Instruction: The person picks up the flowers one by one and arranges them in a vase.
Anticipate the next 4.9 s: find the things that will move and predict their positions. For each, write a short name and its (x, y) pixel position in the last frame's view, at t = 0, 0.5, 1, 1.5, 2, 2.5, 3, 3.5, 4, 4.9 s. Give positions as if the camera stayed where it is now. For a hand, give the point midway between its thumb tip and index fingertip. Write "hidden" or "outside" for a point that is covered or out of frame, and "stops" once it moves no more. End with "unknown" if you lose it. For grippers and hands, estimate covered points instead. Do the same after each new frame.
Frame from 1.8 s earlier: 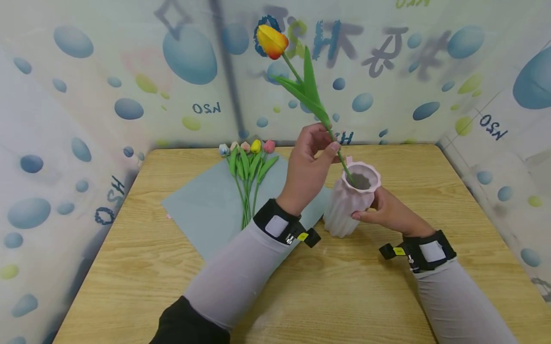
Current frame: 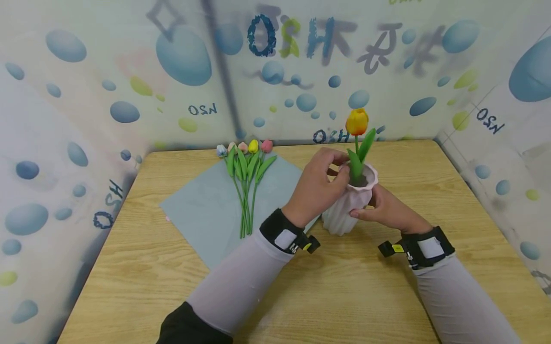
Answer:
pale blue tulip: (233, 177) (233, 177) (233, 177) (233, 177) (233, 177) (233, 177) (232, 176) (232, 176) (230, 170) (225, 143)
left hand: (345, 165) (343, 165) (321, 160) (278, 158) (242, 161) (219, 168) (222, 176) (227, 179) (229, 177) (232, 152)

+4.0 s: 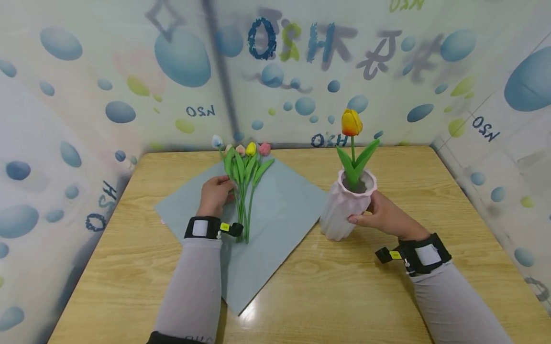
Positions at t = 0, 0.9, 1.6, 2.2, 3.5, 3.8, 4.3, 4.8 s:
pale blue tulip: (229, 173) (225, 147) (233, 147) (236, 138) (285, 115) (307, 123) (325, 141) (337, 152)
left hand: (227, 179) (230, 155) (241, 153) (244, 145) (295, 128) (315, 136) (330, 155) (339, 165)

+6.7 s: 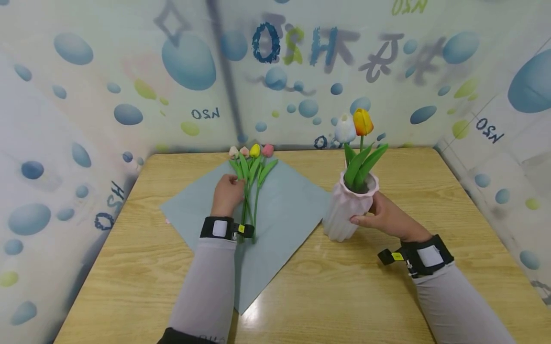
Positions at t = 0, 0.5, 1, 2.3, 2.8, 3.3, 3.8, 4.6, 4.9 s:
cream white tulip: (242, 177) (243, 180) (242, 180) (235, 158) (235, 158) (237, 158) (240, 155) (244, 148) (253, 146)
left hand: (235, 177) (241, 188) (239, 187) (236, 165) (237, 164) (239, 164) (244, 162) (248, 153) (255, 149)

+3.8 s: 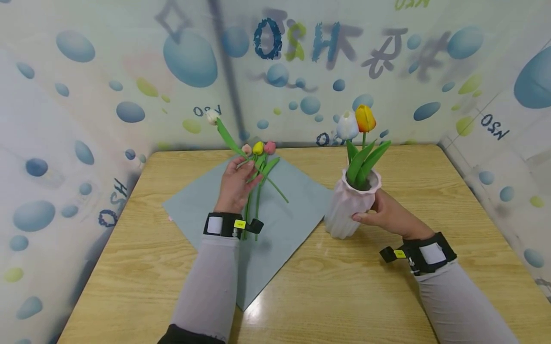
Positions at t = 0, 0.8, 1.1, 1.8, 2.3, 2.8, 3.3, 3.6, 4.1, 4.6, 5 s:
cream white tulip: (241, 153) (244, 145) (253, 144) (266, 141) (270, 136) (279, 128) (297, 126) (309, 132) (322, 139) (334, 148) (342, 153)
left hand: (245, 160) (249, 151) (257, 147) (272, 143) (279, 140) (288, 135) (308, 139) (319, 144) (330, 154) (338, 165) (342, 171)

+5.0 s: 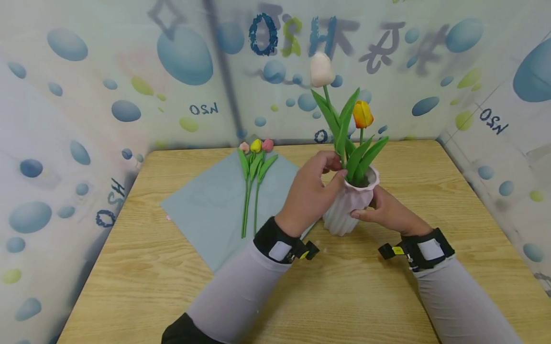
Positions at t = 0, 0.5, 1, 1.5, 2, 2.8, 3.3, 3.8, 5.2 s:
cream white tulip: (340, 150) (354, 174) stops
left hand: (339, 168) (341, 172) (337, 172) (308, 167) (270, 159) (241, 164) (245, 174) (247, 182) (242, 175)

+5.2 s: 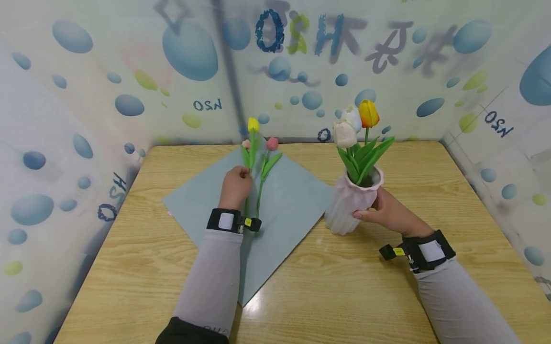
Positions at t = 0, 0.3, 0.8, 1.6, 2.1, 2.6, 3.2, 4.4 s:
yellow tulip: (251, 165) (250, 161) (251, 156) (250, 155) (250, 154) (251, 150) (252, 141) (270, 130)
left hand: (244, 172) (245, 169) (250, 162) (251, 160) (252, 158) (252, 154) (257, 147) (272, 132)

